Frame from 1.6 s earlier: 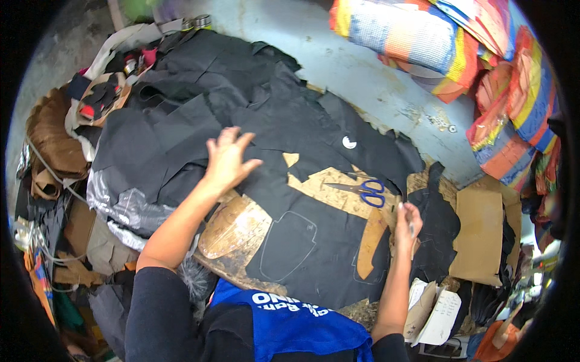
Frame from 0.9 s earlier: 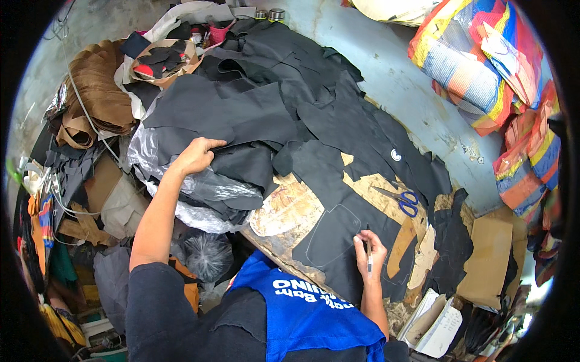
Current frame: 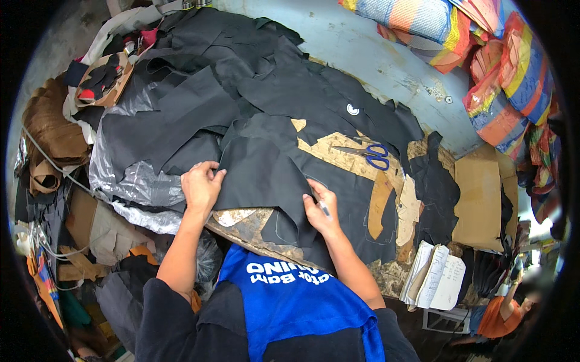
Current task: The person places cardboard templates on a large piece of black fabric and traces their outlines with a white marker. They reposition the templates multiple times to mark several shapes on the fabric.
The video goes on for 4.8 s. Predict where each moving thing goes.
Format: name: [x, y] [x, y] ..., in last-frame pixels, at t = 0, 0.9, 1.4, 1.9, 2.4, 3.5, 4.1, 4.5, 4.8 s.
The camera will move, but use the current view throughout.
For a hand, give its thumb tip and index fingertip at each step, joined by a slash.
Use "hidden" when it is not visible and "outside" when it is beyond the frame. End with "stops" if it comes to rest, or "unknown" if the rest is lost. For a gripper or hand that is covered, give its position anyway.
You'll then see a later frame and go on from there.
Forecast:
white marker pen: [321, 205] [395, 213] [385, 216] [370, 239] [373, 259] [357, 281] [358, 276] stops
curved cardboard template, brown and white: [378, 205] [378, 205] [378, 205] [382, 199] [355, 219] [348, 221] stops
smaller black fabric piece: [263, 172] [306, 172] [318, 183] [326, 208] [334, 198] stops
left hand: [223, 176]/[213, 162] [238, 164]/[240, 147] [258, 177]/[260, 165] [260, 205]/[264, 193] [291, 204]/[297, 191] [335, 270]/[349, 248] [336, 267]/[349, 245] [338, 264]/[350, 230] [336, 264]/[348, 238]
right hand: [304, 195]/[305, 180] [363, 203]/[363, 183] [361, 210]/[361, 194] [373, 227]/[383, 217] [366, 243]/[367, 235] [353, 268]/[362, 261] [353, 265]/[363, 255] stops

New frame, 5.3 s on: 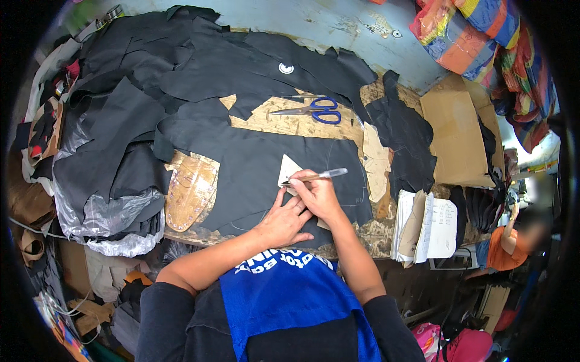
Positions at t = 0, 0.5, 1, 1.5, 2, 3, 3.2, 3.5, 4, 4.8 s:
white marker pen: [319, 176] [304, 159] [313, 159] [357, 235] [350, 239] [311, 200] [306, 198] [337, 215] [351, 205] [349, 198]
curved cardboard template, brown and white: [289, 169] [286, 165] [290, 177] [305, 187] [305, 185] [304, 183] [306, 181] [304, 187] [297, 221] [280, 226]
left hand: [310, 238]/[313, 209] [312, 239]/[316, 209] [312, 238]/[320, 215] [310, 237]/[319, 213] [310, 237]/[319, 213] [283, 211]/[296, 159] [284, 212]/[297, 160] [286, 214]/[294, 180] [278, 227]/[283, 198] [244, 233]/[246, 219]
right hand: [294, 182]/[292, 179] [284, 171]/[287, 172] [296, 156]/[297, 156] [340, 229]/[340, 229] [329, 229]/[329, 228] [290, 195]/[290, 190] [286, 194]/[287, 188] [315, 212]/[316, 209] [327, 197]/[329, 196] [328, 194]/[329, 194]

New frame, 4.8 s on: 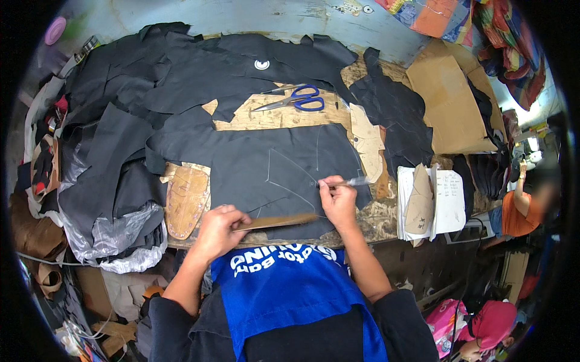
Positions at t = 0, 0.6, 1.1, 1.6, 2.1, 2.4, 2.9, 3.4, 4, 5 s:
white marker pen: [344, 183] [332, 166] [370, 190] [342, 216] [340, 212] [344, 205] [338, 201] [312, 198] [289, 126] [306, 154]
curved cardboard template, brown and white: [276, 221] [195, 186] [241, 172] [295, 172] [285, 173] [285, 171] [285, 172] [283, 168] [283, 177] [283, 171]
smaller black fabric piece: [281, 168] [280, 165] [384, 105] stops
left hand: [243, 232]/[243, 218] [187, 220]/[175, 216] [238, 206]/[225, 202] [261, 172]/[260, 161] [283, 201]/[270, 161] [281, 198]/[265, 149] [281, 200]/[268, 158] [282, 207]/[269, 158] [284, 199]/[267, 147] [284, 199]/[275, 159]
right hand: [322, 182]/[324, 182] [316, 143]/[321, 140] [349, 162]/[356, 156] [315, 206]/[328, 192] [324, 188]/[321, 178] [319, 195]/[316, 186] [310, 207]/[309, 206] [292, 209]/[294, 207] [271, 141]/[274, 143] [298, 151]/[300, 151]

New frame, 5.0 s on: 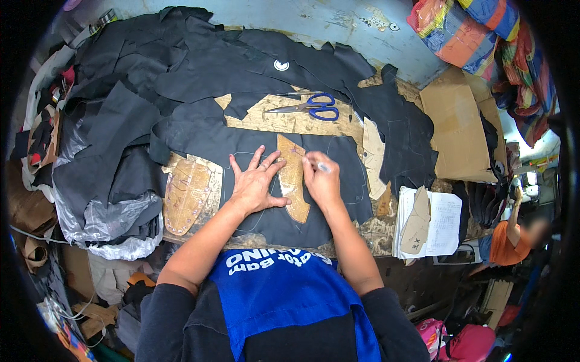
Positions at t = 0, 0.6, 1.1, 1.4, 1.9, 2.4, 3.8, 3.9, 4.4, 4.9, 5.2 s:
white marker pen: [314, 163] [318, 236] [336, 220] [341, 217] [319, 181] [332, 177] [457, 234] [467, 240] [465, 228] [463, 218] [463, 218]
curved cardboard template, brown and white: [292, 178] [288, 180] [286, 182] [244, 189] [242, 190] [227, 180] [229, 190] stops
large black fabric piece with traced outlines: [275, 186] [275, 186] [275, 186] [275, 186] [275, 186] [275, 186] [372, 134] [378, 147] [403, 163] [359, 151] [345, 149]
right hand: [307, 158]/[308, 159] [309, 218]/[311, 215] [307, 217]/[308, 216] [309, 216]/[309, 216] [292, 181]/[292, 181] [308, 180]/[306, 181] [437, 181]/[439, 145] [460, 192]/[459, 150] [452, 174]/[451, 145] [452, 168]/[455, 147] [450, 170]/[457, 164]

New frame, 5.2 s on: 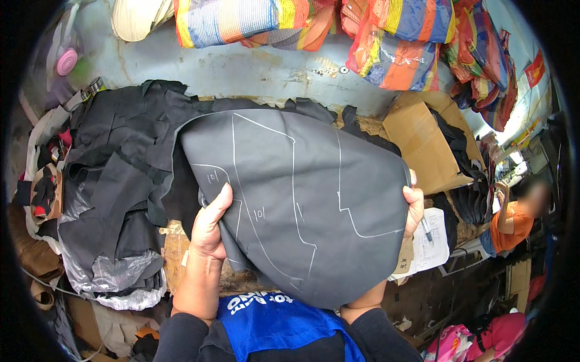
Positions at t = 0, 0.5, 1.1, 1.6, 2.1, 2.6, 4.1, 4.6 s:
white marker pen: [426, 228] [419, 229] [372, 223] [245, 263] [291, 230] [294, 218] [278, 220] [286, 221]
curved cardboard template, brown and white: [212, 241] [212, 241] [212, 241] [186, 205] [231, 224] [222, 216] [218, 216] [211, 211]
large black fabric piece with traced outlines: [295, 199] [285, 200] [309, 231] [286, 240] stops
left hand: [226, 188]/[243, 177] [221, 194]/[225, 179] [240, 263]/[228, 250] [174, 217]/[171, 211] [224, 225]/[226, 209] [240, 240]/[241, 224] [213, 234]/[204, 218] [204, 227]/[197, 216]
right hand: [402, 191]/[409, 183] [394, 196]/[399, 186] [367, 207]/[371, 202] [221, 257]/[216, 250] [266, 218]/[273, 208] [280, 204]/[282, 199] [268, 209]/[269, 201] [271, 206]/[273, 203]

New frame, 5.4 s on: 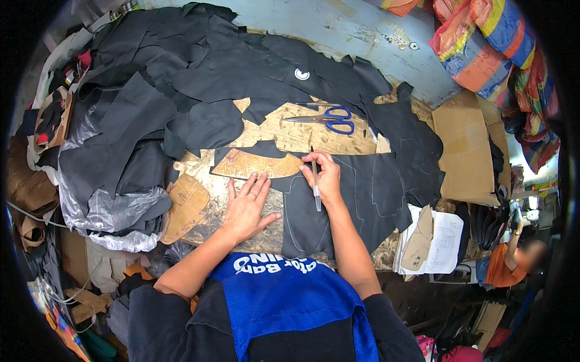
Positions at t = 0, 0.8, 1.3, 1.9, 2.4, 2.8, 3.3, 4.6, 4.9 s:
white marker pen: [315, 181] [318, 181] [320, 181] [320, 180] [317, 181] [316, 182] [316, 182] [252, 136] [273, 138]
curved cardboard template, brown and white: [257, 165] [260, 166] [261, 167] [261, 166] [260, 166] [260, 166] [259, 166] [240, 168] [246, 164]
right hand: [302, 167]/[308, 159] [304, 166]/[310, 159] [305, 165]/[311, 158] [306, 166]/[311, 159] [305, 167]/[310, 159] [303, 168]/[309, 159] [304, 167]/[309, 159] [237, 144]/[240, 143] [255, 148]/[258, 148]

